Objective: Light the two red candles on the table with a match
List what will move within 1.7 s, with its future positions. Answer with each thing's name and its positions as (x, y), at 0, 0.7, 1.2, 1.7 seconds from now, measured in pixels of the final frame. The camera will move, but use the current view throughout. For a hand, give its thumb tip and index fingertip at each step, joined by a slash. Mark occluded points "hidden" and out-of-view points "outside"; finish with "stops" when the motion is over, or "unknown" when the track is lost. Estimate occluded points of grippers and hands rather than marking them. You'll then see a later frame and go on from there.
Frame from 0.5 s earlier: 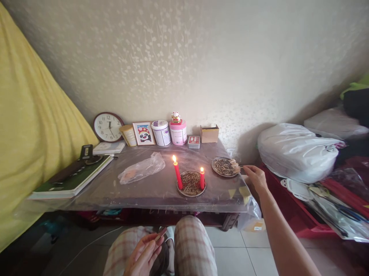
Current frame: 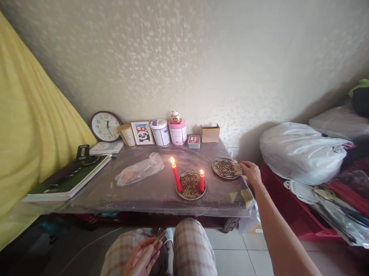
small matchbox: (160, 237) (163, 245) (153, 251) (154, 249)
left hand: (150, 244)/(153, 240) (154, 249)/(156, 246) (150, 253)/(152, 249) (151, 253)/(153, 249)
right hand: (239, 160)/(241, 164) (182, 225)/(180, 232) (156, 246)/(156, 245) (156, 253)/(156, 242)

